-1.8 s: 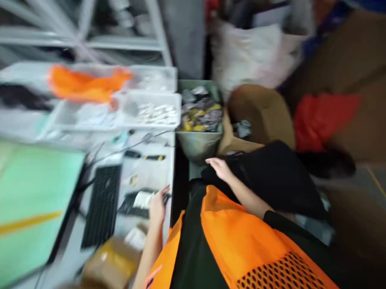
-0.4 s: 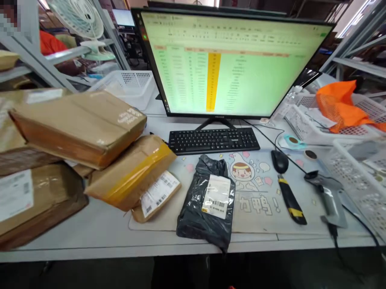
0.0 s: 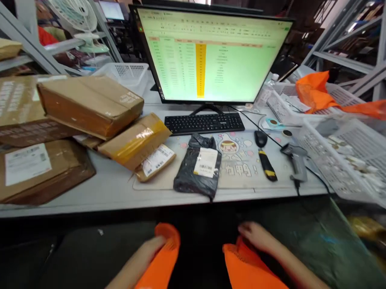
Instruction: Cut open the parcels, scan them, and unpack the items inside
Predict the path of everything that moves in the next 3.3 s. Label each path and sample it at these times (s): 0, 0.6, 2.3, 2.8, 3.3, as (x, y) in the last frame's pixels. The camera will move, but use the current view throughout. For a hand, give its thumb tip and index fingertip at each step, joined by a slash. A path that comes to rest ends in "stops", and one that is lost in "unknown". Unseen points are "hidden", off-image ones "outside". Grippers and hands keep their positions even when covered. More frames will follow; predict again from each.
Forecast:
black plastic mailer bag: (199, 167) (206, 167) (189, 176) stops
right hand: (237, 224)/(239, 232) (292, 156)/(296, 158) unknown

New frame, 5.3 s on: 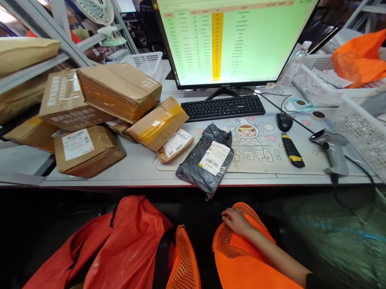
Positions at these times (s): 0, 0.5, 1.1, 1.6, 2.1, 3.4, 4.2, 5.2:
black plastic mailer bag: (206, 161) (206, 161) (206, 161) (201, 163) (195, 153) (218, 155) (216, 153) (224, 169)
black and yellow utility knife: (293, 150) (293, 150) (289, 144) (287, 141) hidden (281, 157) (240, 155) (302, 154)
right hand: (224, 217)/(220, 218) (201, 218)/(197, 215) (286, 150)/(288, 145) (240, 119)/(242, 109) (259, 123)/(263, 115) (284, 159)/(275, 151) (246, 160)/(241, 153) (233, 158)/(229, 156)

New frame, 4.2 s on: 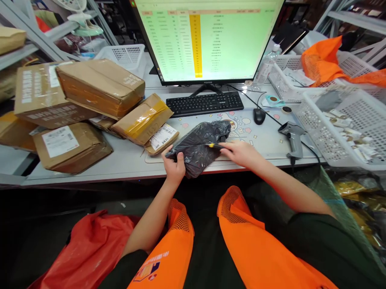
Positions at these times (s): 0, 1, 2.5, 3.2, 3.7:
black plastic mailer bag: (199, 146) (209, 160) (205, 151) (202, 139) (209, 150)
black and yellow utility knife: (217, 146) (265, 143) stops
flat cream product box: hidden hidden (207, 147) (209, 148) (245, 117)
left hand: (181, 153)/(172, 147) (204, 144)/(205, 146) (186, 134)/(186, 137) (200, 138)/(199, 133) (193, 142)/(192, 131)
right hand: (224, 150)/(220, 144) (214, 149)/(211, 148) (216, 142)/(221, 131) (210, 148)/(207, 137) (267, 118)/(259, 117)

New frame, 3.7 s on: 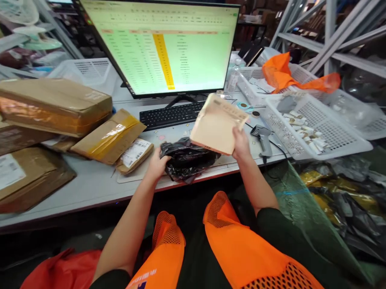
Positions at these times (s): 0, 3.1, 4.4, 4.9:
flat cream product box: (217, 124) (174, 167) (178, 167) (167, 165)
left hand: (170, 154)/(168, 142) (160, 177)/(153, 167) (162, 177)/(156, 167) (150, 170)/(141, 162)
right hand: (234, 125)/(230, 123) (255, 138)/(260, 140) (193, 121)/(196, 115) (192, 120)/(193, 114)

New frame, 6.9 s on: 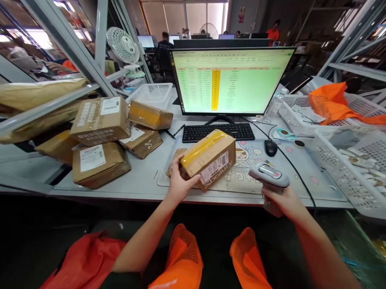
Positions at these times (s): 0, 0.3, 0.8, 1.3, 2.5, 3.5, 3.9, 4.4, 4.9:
black and yellow utility knife: (277, 175) (277, 175) hidden hidden (227, 196) (238, 185) (266, 185) (221, 191) (237, 149)
gray barcode scanner: (301, 172) (298, 174) (279, 179) (304, 172) stops
yellow-taped 'beauty' cardboard box: (209, 158) (180, 159) (194, 161) (207, 165) (201, 166) (201, 165) (170, 168) (183, 166) (182, 163)
left hand: (198, 175)/(181, 156) (175, 172)/(157, 157) (182, 176)/(171, 158) (182, 155)/(188, 150) (214, 192)/(208, 174) (207, 192)/(209, 175) (146, 190)/(145, 178) (180, 178)/(176, 164) (197, 183)/(191, 174)

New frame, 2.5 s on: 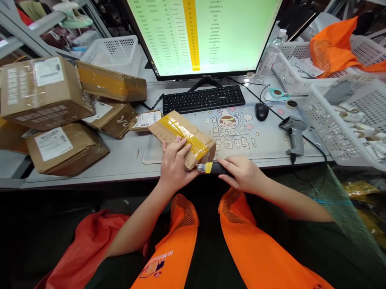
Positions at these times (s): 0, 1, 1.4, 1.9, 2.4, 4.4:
black and yellow utility knife: (212, 167) (225, 154) (255, 151) (206, 163) (224, 116) (265, 114)
yellow-taped 'beauty' cardboard box: (182, 139) (181, 141) (146, 148) (163, 141) (161, 139) (205, 137)
left hand: (200, 164)/(191, 146) (193, 165)/(192, 147) (122, 171)/(118, 159) (160, 154)/(155, 140) (182, 158)/(173, 148) (201, 151)/(195, 148)
right hand: (220, 179)/(218, 163) (228, 160)/(225, 146) (255, 155)/(254, 146) (210, 169)/(205, 155) (224, 125)/(221, 116) (263, 116)/(275, 117)

